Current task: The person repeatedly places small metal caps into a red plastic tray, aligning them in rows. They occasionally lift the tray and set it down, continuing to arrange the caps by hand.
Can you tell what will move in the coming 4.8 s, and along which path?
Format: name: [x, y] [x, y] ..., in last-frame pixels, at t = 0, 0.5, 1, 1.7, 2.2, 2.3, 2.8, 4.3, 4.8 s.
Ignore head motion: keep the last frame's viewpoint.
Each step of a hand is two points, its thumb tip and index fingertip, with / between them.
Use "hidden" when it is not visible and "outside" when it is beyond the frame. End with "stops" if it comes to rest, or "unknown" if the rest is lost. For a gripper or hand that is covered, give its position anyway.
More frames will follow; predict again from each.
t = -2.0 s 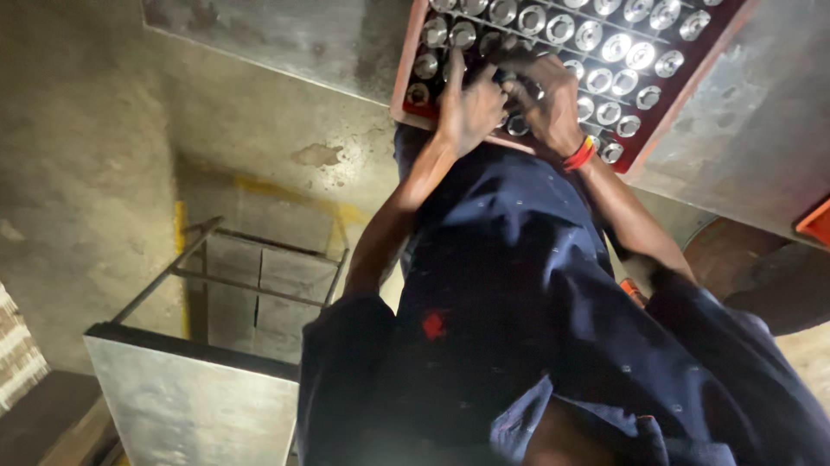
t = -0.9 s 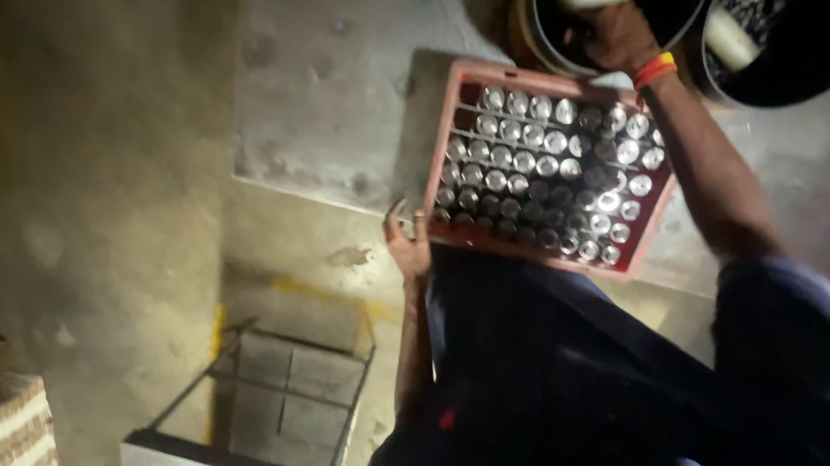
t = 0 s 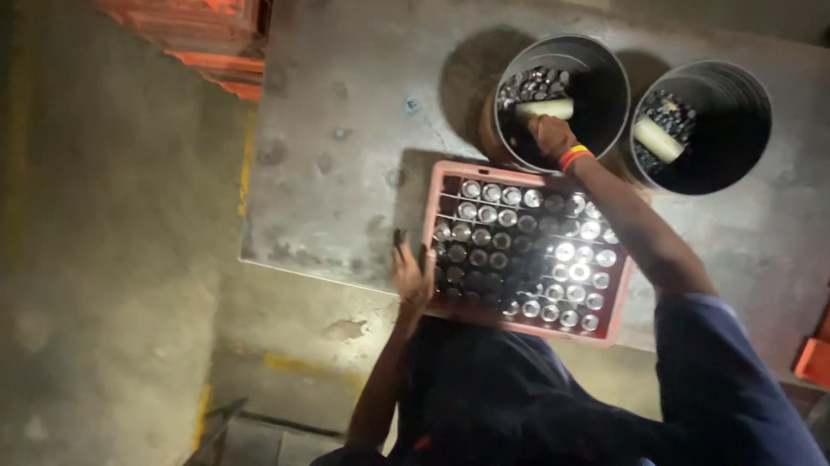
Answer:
handful of small metal caps: [539, 124] [572, 121] [563, 194] [496, 281] [480, 284] [486, 283] [480, 284] [503, 287] [489, 282]
left hand: [433, 247]/[406, 228] [414, 239]/[386, 222] [420, 249]/[407, 235] [494, 255]/[508, 256] [470, 263]/[484, 263] [480, 265]/[495, 255] [477, 261]/[490, 260] [515, 275]/[518, 258] [487, 259]/[497, 264]
right hand: [512, 127]/[511, 124] [581, 59]/[571, 77] [573, 161]/[562, 177] [544, 203]/[553, 196] [540, 194]/[549, 192] [534, 217]/[534, 210] [545, 242]/[552, 237] [514, 287]/[512, 271] unknown

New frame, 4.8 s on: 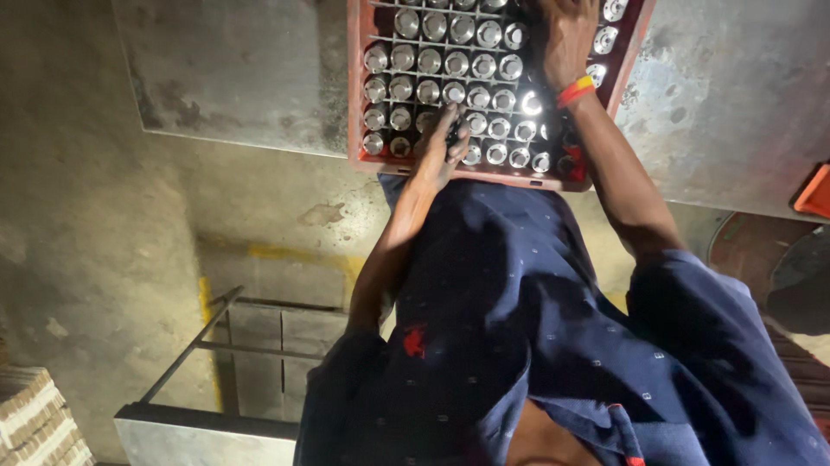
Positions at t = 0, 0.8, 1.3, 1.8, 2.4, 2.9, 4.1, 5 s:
handful of small metal caps: [455, 135] [471, 135] [472, 137] [485, 129] [467, 132] [486, 130] [488, 142] [491, 136]
left hand: [451, 105]/[464, 111] [475, 120]/[484, 113] [468, 111]/[484, 108] [490, 111]/[498, 93] [465, 103]/[472, 110] [486, 112]/[497, 92] [500, 122]/[512, 112] [481, 102]/[506, 103]

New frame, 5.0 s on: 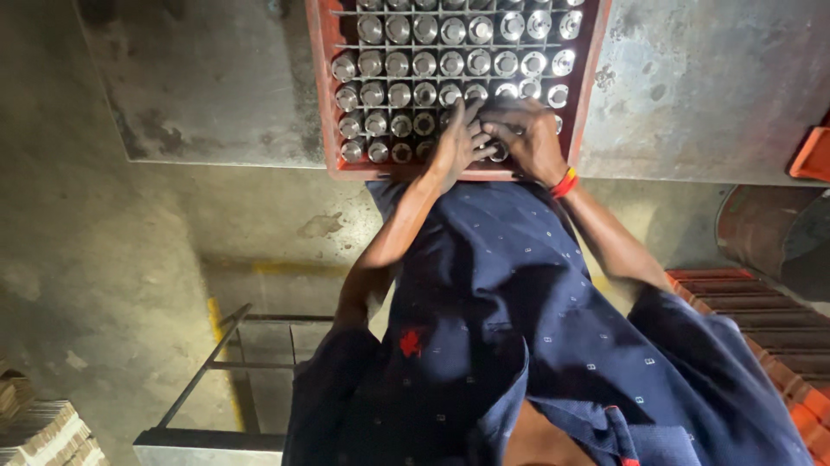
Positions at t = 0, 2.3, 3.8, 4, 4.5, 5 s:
handful of small metal caps: [475, 132] hidden [466, 125] [468, 134] [450, 130] [465, 135]
left hand: [459, 99]/[487, 98] outside [471, 105]/[481, 95] [480, 118]/[488, 103] [445, 108]/[456, 113] [480, 123]/[479, 97]
right hand: [484, 131]/[482, 117] [562, 45]/[566, 36] [510, 69]/[507, 65] [482, 136]/[481, 121] outside [515, 97]/[515, 78]

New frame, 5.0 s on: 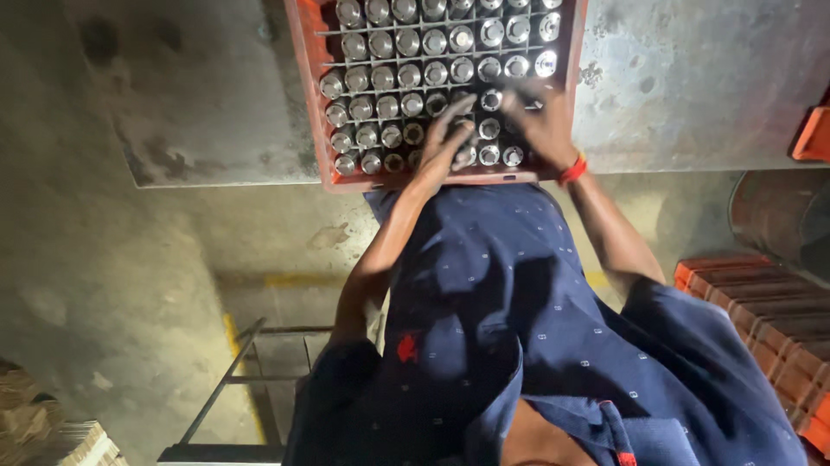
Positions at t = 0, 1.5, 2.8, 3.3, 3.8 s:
handful of small metal caps: [459, 140] [459, 152] [417, 65] hidden hidden
left hand: [472, 127]/[471, 102] [461, 135]/[474, 127] [401, 31]/[428, 37] outside outside
right hand: [504, 99]/[503, 81] [478, 156]/[475, 138] [534, 98]/[553, 71] [530, 105]/[555, 71] [542, 99]/[569, 68]

